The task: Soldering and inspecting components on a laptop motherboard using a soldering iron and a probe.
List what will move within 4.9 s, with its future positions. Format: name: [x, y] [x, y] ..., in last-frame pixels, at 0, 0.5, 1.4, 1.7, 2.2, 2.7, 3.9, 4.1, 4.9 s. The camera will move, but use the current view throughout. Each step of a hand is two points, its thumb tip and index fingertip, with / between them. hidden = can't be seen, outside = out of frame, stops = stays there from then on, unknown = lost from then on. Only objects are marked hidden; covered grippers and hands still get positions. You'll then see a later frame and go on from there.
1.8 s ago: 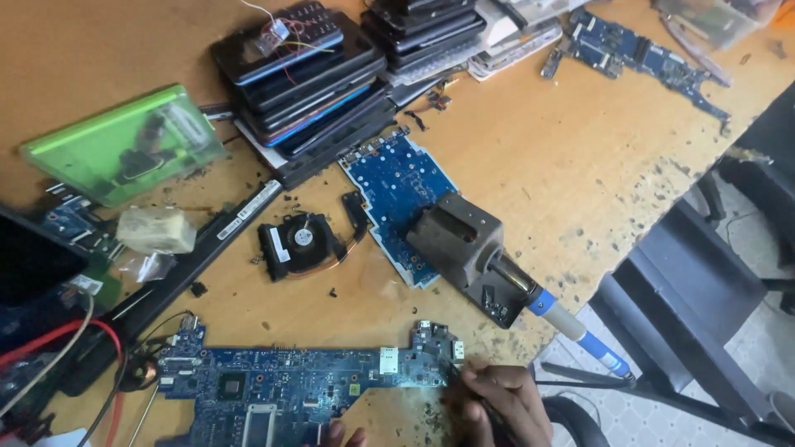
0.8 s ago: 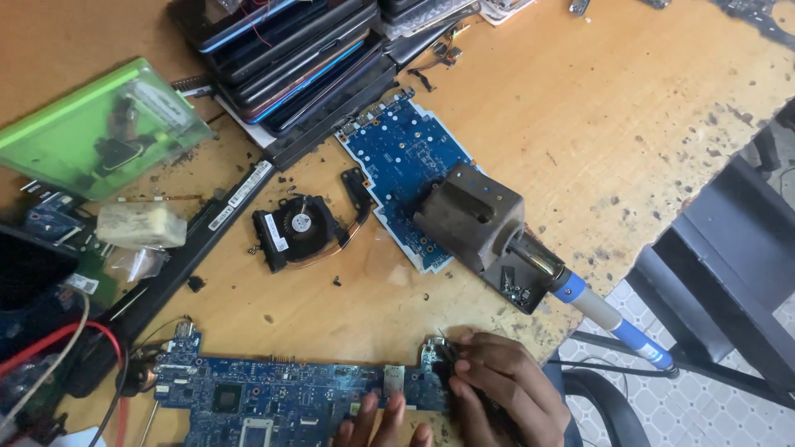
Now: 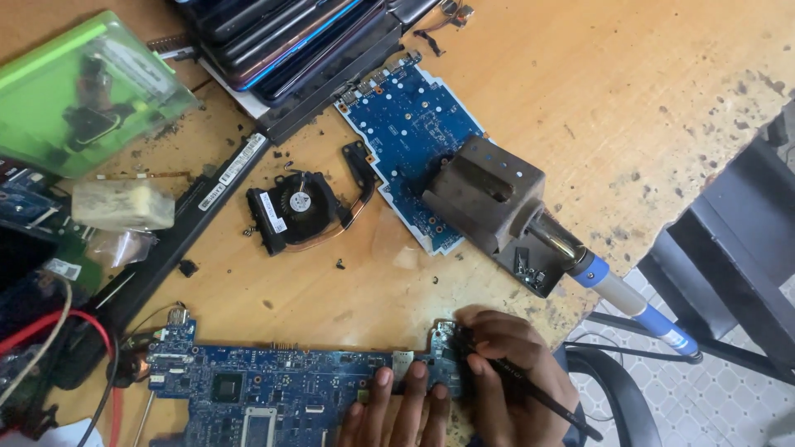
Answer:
black tweezers: [528, 386] [530, 378] stops
right hand: [478, 354]/[478, 353] [483, 355]/[481, 351] [470, 345]/[474, 347] [465, 346]/[471, 349] stops

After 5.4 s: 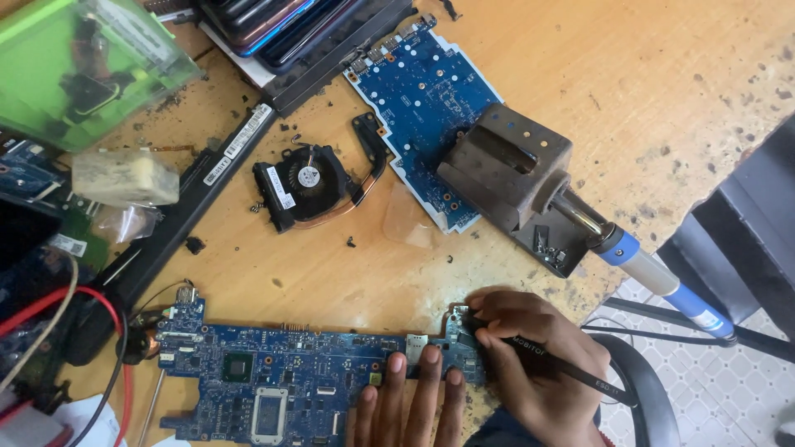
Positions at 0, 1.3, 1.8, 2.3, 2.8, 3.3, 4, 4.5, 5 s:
black tweezers: [550, 360] [546, 346] [559, 354] [576, 365] [563, 368] [555, 351] [550, 338] [552, 341] [556, 342]
right hand: [481, 333]/[489, 336] [481, 338]/[482, 330] [479, 336]/[490, 331] [508, 336]/[515, 341] [497, 335]/[504, 338] [499, 326]/[506, 322] [494, 320]/[496, 315] stops

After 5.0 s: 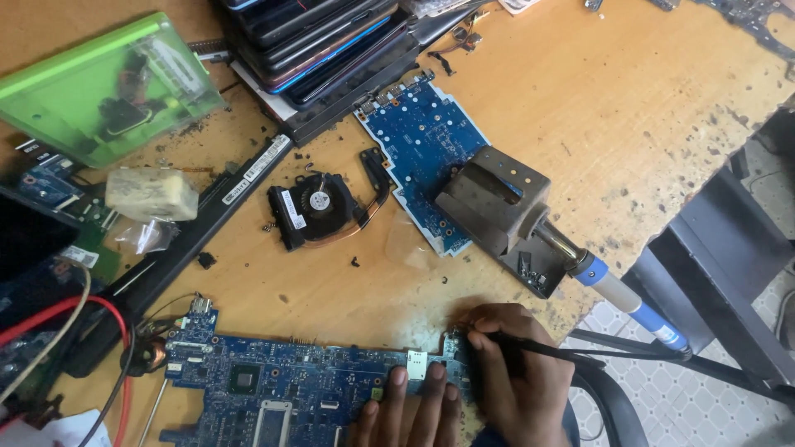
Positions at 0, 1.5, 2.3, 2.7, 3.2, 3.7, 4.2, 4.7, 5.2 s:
black tweezers: [530, 346] [543, 415] [570, 355] [567, 344] [556, 336] [557, 333] [555, 334] [553, 327] [550, 317]
left hand: [458, 409]/[451, 388] [462, 412]/[455, 389] [463, 416]/[455, 392] [465, 420]/[460, 396] [477, 423]/[468, 400] stops
right hand: [480, 331]/[478, 329] [520, 361]/[527, 376] [530, 348]/[535, 340] [508, 342]/[515, 335] [505, 338]/[503, 334] [506, 336]/[503, 336] [505, 336]/[502, 336] [505, 334]/[502, 336] [505, 332]/[500, 329]

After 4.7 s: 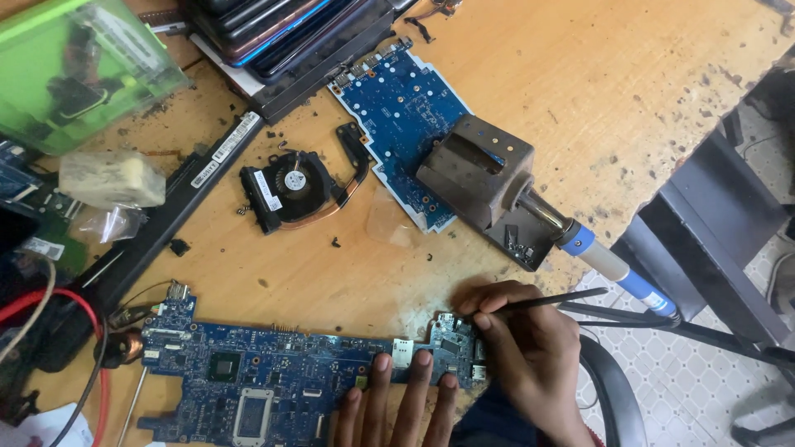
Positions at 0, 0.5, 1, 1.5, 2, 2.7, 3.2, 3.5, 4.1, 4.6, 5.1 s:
black tweezers: [534, 302] [531, 292] [527, 287] [521, 280] [520, 278] [521, 274] [517, 276] stops
right hand: [485, 311]/[482, 313] [485, 309]/[480, 306] [480, 309]/[479, 303] [478, 304]/[478, 298] [478, 305]/[477, 299] [479, 300]/[477, 293] [475, 305]/[476, 299] [475, 305]/[477, 302] [475, 308]/[476, 302] [472, 310]/[473, 307] [470, 311]/[471, 311]

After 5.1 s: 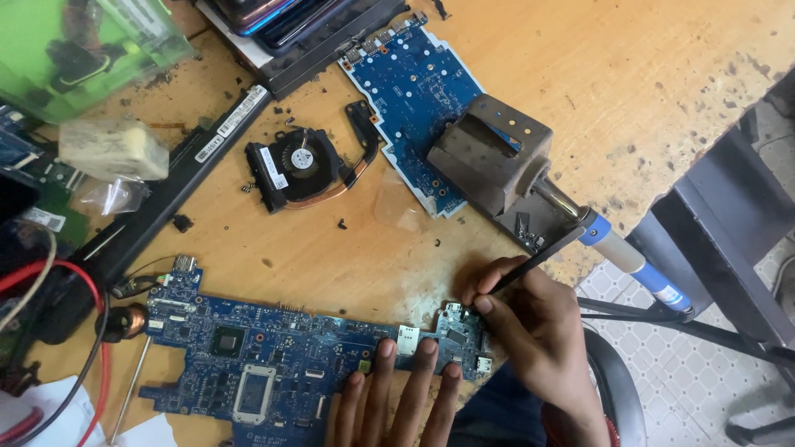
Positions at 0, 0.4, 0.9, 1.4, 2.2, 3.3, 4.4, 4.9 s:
black tweezers: [525, 266] [523, 266] [517, 262] [509, 260] [518, 264] [531, 280] [537, 290] [536, 291]
right hand: [479, 297]/[480, 297] [480, 297]/[480, 296] [480, 293]/[469, 287] [476, 294]/[469, 282] [478, 293]/[474, 293] [478, 301]/[479, 296] [485, 302]/[484, 303] [483, 303]/[480, 303]

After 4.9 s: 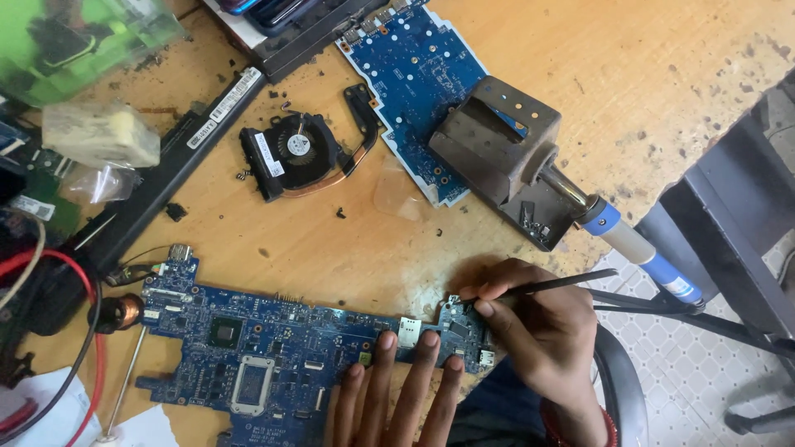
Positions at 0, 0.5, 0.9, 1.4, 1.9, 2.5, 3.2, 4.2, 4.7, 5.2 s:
black tweezers: [539, 287] [539, 284] [539, 284] [539, 286] [539, 288] [538, 291] [539, 293] [540, 298] [541, 300] [539, 306]

